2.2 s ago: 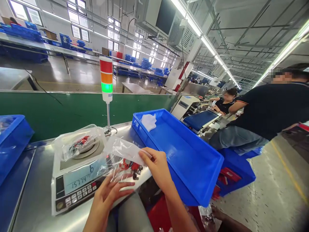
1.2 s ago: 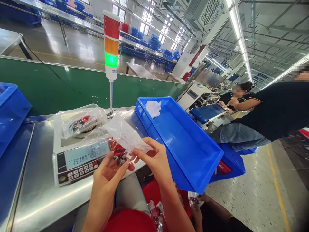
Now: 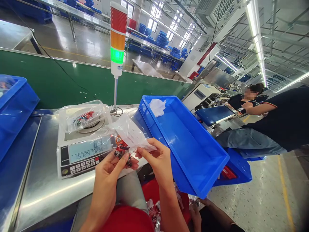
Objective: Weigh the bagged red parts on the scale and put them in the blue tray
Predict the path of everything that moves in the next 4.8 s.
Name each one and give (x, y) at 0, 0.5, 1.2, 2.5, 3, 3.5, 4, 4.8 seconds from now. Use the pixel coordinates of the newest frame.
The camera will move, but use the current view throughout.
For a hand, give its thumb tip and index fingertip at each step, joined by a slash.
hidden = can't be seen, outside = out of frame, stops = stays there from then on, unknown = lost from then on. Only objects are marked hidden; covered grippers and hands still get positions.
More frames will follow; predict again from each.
clear bag of red parts: (127, 140) (127, 141) (133, 142) (141, 149) (137, 152) (135, 151) (134, 152) (135, 155)
left hand: (133, 152)/(131, 151) (129, 152)/(130, 150) (131, 153)/(130, 148) (133, 151)/(132, 145) (140, 173)/(140, 168) (140, 167)/(139, 161) (137, 164)/(137, 158) (132, 157)/(126, 148)
right hand: (136, 148)/(138, 148) (138, 147)/(139, 148) (140, 142)/(139, 140) (151, 142)/(144, 145) (148, 135)/(140, 140) (146, 134)/(137, 138) (144, 135)/(136, 139) (143, 144)/(136, 148)

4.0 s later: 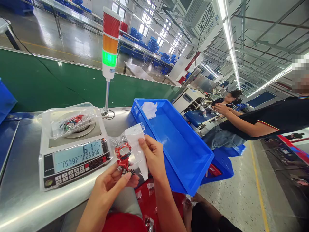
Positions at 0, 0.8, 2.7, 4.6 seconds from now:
clear bag of red parts: (127, 155) (128, 159) (77, 126) hidden
clear bag of red parts: hidden hidden (168, 128) (74, 127)
left hand: (131, 168)/(131, 162) (126, 161)/(119, 152) unknown
right hand: (138, 138)/(130, 142) (137, 147)/(130, 152) (162, 127)/(166, 125) (169, 129)/(171, 128)

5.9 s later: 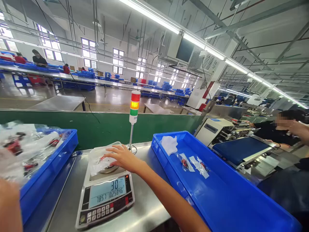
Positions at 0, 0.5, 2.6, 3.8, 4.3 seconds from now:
clear bag of red parts: (185, 162) (184, 163) (106, 161) hidden hidden
clear bag of red parts: (200, 166) (200, 166) (195, 167) (107, 159) (107, 159)
clear bag of red parts: hidden hidden hidden (202, 162) (191, 162)
right hand: (110, 161)/(105, 156) (184, 165)/(186, 161) (199, 173)/(196, 169) (176, 150)/(174, 146) (190, 171)/(189, 167)

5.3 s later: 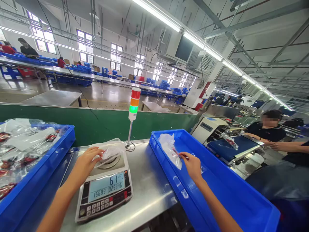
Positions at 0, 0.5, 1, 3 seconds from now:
clear bag of red parts: (173, 153) (106, 156) (106, 156) hidden
clear bag of red parts: hidden (196, 164) (196, 164) (109, 154)
clear bag of red parts: hidden hidden (204, 157) (197, 159)
right hand: (180, 155)/(177, 155) (134, 140)/(130, 139) (190, 169)/(189, 166) (190, 163)/(191, 162)

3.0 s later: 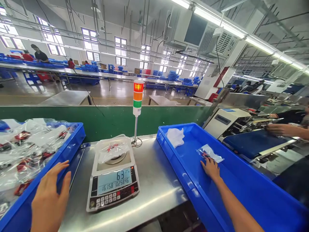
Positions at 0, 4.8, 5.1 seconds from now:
clear bag of red parts: hidden (212, 158) (197, 149)
right hand: (202, 159)/(203, 158) (208, 163)/(205, 160) (197, 151)/(196, 147)

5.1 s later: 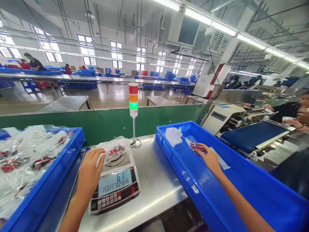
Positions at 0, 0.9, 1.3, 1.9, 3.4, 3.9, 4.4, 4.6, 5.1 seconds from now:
clear bag of red parts: (195, 146) (110, 152) (110, 152) (110, 152) hidden hidden hidden hidden hidden
clear bag of red parts: (220, 160) (220, 160) (214, 159) (205, 152) (109, 153) (109, 153) (109, 153) (107, 155) (48, 146)
clear bag of red parts: hidden hidden hidden hidden hidden (209, 157) (199, 145) (182, 138) (108, 151)
right hand: (195, 148)/(194, 145) (140, 139)/(136, 138) (205, 157)/(205, 155) (204, 156)/(203, 152) (160, 152)/(159, 143) (191, 144)/(190, 139) (199, 147)/(198, 144) (182, 141)/(180, 135) (115, 151)/(111, 141)

